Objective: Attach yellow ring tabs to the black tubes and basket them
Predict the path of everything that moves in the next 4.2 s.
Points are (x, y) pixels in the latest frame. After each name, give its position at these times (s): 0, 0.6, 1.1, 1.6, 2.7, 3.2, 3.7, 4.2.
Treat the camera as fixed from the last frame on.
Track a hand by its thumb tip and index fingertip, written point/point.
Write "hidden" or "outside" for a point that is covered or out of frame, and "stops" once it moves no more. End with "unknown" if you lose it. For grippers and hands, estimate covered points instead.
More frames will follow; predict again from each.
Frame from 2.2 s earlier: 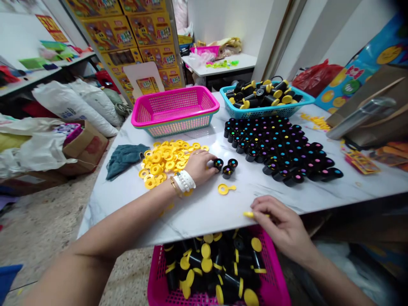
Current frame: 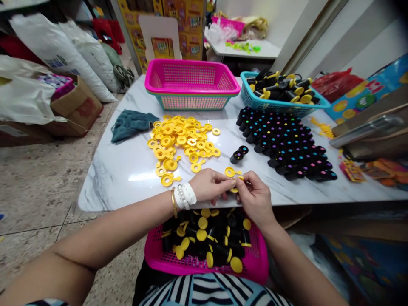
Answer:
yellow ring tab: (235, 188) (234, 187) (243, 214) hidden hidden hidden hidden hidden
black tube: (237, 196) (229, 192) (235, 214) hidden hidden hidden hidden hidden
yellow ring tab: (230, 172) (230, 172) (230, 172) (234, 172) (236, 181) (236, 182) (235, 179) (239, 183)
black tube: (236, 157) (236, 157) (236, 157) (230, 160) (231, 182) (231, 183) (230, 180) (233, 184)
left hand: (238, 185)/(238, 189) (236, 177)/(235, 195) (238, 165)/(226, 156) (230, 166)/(227, 160) (235, 188)/(234, 188) (234, 188)/(232, 190) (243, 186)/(236, 188) (246, 194)/(243, 187)
right hand: (236, 178)/(240, 187) (233, 185)/(236, 186) (242, 208)/(238, 209) (232, 174)/(234, 171) (238, 181)/(251, 193) (239, 180)/(250, 194) (238, 179)/(248, 193) (243, 179)/(249, 180)

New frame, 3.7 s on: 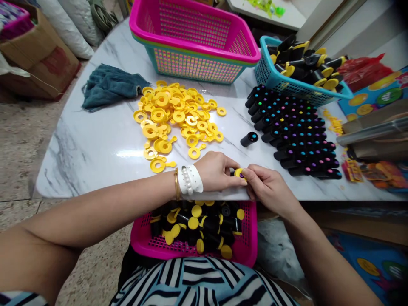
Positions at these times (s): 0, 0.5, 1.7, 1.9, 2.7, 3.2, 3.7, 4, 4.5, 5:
yellow ring tab: (239, 173) (244, 179) (232, 235) hidden hidden hidden hidden hidden hidden hidden
black tube: (233, 173) (235, 177) (232, 224) hidden hidden hidden hidden hidden hidden hidden
black tube: (249, 139) (249, 139) (249, 139) (249, 139) (250, 138) (236, 169) (237, 170) (239, 168) (239, 174) (242, 173)
yellow ring tab: hidden hidden (197, 153) (199, 154) (260, 162) (246, 169) (246, 171) (246, 167) (245, 171) (246, 174)
left hand: (249, 182)/(238, 183) (252, 192)/(246, 182) (195, 167)/(193, 159) (200, 162)/(196, 163) (252, 146)/(248, 127) (245, 180)/(247, 172) (245, 180)/(250, 170) (255, 172)/(251, 176) (248, 165)/(248, 176) (248, 151)/(247, 176)
right hand: (242, 173)/(250, 190) (248, 173)/(253, 175) (232, 249)/(228, 223) (245, 196)/(242, 184) (263, 162)/(260, 161) (251, 163)/(244, 163) (248, 166)/(245, 165) (249, 164)/(248, 159) (256, 164)/(250, 167) (243, 172)/(242, 169)

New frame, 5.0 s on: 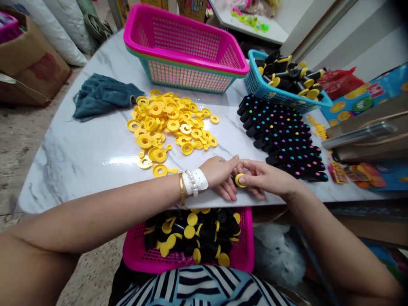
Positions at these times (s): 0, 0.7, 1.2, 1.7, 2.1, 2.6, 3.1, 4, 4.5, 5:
yellow ring tab: hidden (182, 183) (241, 187) (256, 182) (256, 170) (254, 168) (254, 168) (257, 163) (257, 175) (259, 178)
black tube: hidden hidden hidden (258, 142) (244, 167) (245, 168) (246, 169) (250, 174) stops
left hand: (241, 158)/(241, 182) (179, 188)/(178, 192) (237, 161)/(235, 154) (262, 148)/(255, 140) (253, 175)/(245, 172) (252, 176)/(245, 173) (252, 176)/(248, 170) (262, 173)/(257, 179) (261, 171)/(257, 183) (256, 186)/(251, 178)
right hand: (237, 179)/(236, 175) (234, 212)/(226, 203) (247, 182)/(241, 177) (260, 183)/(252, 183) (263, 168)/(256, 167) (258, 165)/(255, 168) (256, 165)/(258, 167) (259, 161)/(259, 165) (261, 168)/(261, 170) (264, 169)/(262, 175)

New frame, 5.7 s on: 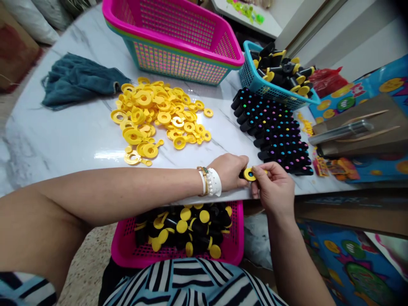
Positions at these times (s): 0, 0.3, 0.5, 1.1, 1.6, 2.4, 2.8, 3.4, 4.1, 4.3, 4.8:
yellow ring tab: (250, 174) (250, 174) (248, 173) (252, 169) (252, 178) (253, 180) (256, 176) (255, 183) (249, 180) (249, 177) (249, 185)
black tube: (243, 173) (243, 174) (242, 174) (242, 174) (242, 174) hidden hidden (246, 180) (243, 179) (242, 178) (241, 183)
left hand: (246, 182)/(242, 174) (248, 183)/(243, 174) (255, 181)/(246, 173) (265, 182)/(252, 184) (252, 188)/(251, 181) (256, 178)/(253, 189) (254, 175)/(250, 190) (258, 187)/(246, 183) (252, 188)/(248, 185) (254, 188)/(245, 181) (253, 194)/(237, 182)
right hand: (254, 168)/(257, 173) (254, 168)/(257, 172) (253, 168)/(257, 173) (259, 173)/(254, 172) (261, 172)/(258, 176) (259, 176)/(257, 178) (254, 178)/(254, 175) (265, 181)/(255, 176) (250, 175)/(252, 174) (253, 171)/(252, 174) (253, 178)/(251, 180)

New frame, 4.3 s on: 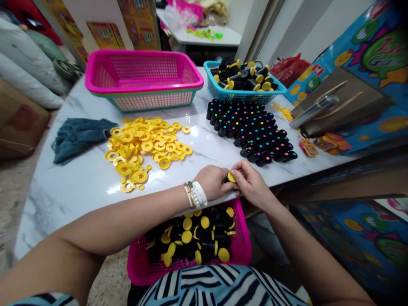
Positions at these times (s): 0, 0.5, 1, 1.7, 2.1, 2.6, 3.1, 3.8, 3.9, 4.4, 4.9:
yellow ring tab: (231, 177) (233, 184) (225, 226) hidden hidden hidden hidden hidden hidden hidden hidden
black tube: (226, 179) (226, 184) (224, 219) hidden hidden hidden hidden hidden hidden hidden hidden
yellow ring tab: hidden hidden hidden (239, 182) (254, 183) (242, 173) (239, 173) (238, 175) stops
black tube: hidden hidden hidden hidden (241, 142) (231, 173) (231, 175) (232, 177) (230, 179) (235, 182) (233, 180)
left hand: (238, 185)/(232, 181) (239, 191)/(226, 184) (171, 175)/(164, 162) (229, 190)/(231, 185) (250, 155)/(239, 145) (236, 179)/(232, 173) (236, 182)/(232, 178) (239, 184)/(237, 177) (238, 185)/(237, 177) (242, 186)/(236, 181) (241, 187)/(236, 181)
right hand: (231, 171)/(234, 173) (230, 178)/(233, 179) (228, 224)/(228, 218) (248, 183)/(241, 181) (262, 181)/(256, 179) (248, 167)/(244, 169) (239, 168)/(243, 173) (249, 165)/(244, 176) (249, 166)/(242, 174) (236, 177)/(241, 175) (237, 180)/(238, 178)

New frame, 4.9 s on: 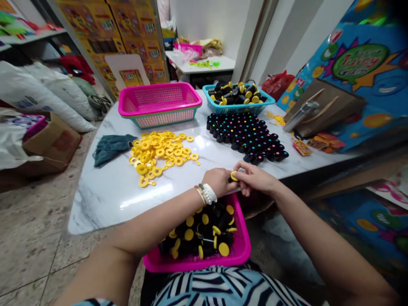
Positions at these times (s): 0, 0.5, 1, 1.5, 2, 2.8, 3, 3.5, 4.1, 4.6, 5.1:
yellow ring tab: (235, 176) (212, 221) hidden hidden hidden hidden hidden hidden hidden hidden hidden
black tube: (230, 178) (216, 216) hidden hidden hidden hidden hidden hidden hidden hidden hidden
yellow ring tab: hidden (195, 159) (234, 179) (234, 190) (236, 175) (237, 174) (236, 174) (237, 171) (236, 174) (236, 173) (235, 205)
black tube: hidden hidden hidden (248, 157) (229, 173) (231, 176) (230, 176) (231, 177) (232, 177) (231, 175) (232, 209)
left hand: (237, 185)/(234, 180) (203, 175)/(203, 165) (224, 174)/(230, 178) (253, 163)/(245, 156) (233, 179)/(231, 174) (234, 180)/(232, 176) (234, 180)/(232, 176) (237, 168)/(234, 175) (238, 179)/(239, 172) (240, 179)/(238, 176) (222, 191)/(218, 186)
right hand: (232, 177)/(234, 177) (212, 224)/(213, 216) (237, 182)/(232, 168) (239, 189)/(235, 187) (237, 174)/(237, 173) (237, 167)/(239, 169) (235, 165)/(238, 168) (236, 166)/(241, 169) (238, 171)/(240, 173) (234, 172)/(238, 170) (230, 211)/(230, 202)

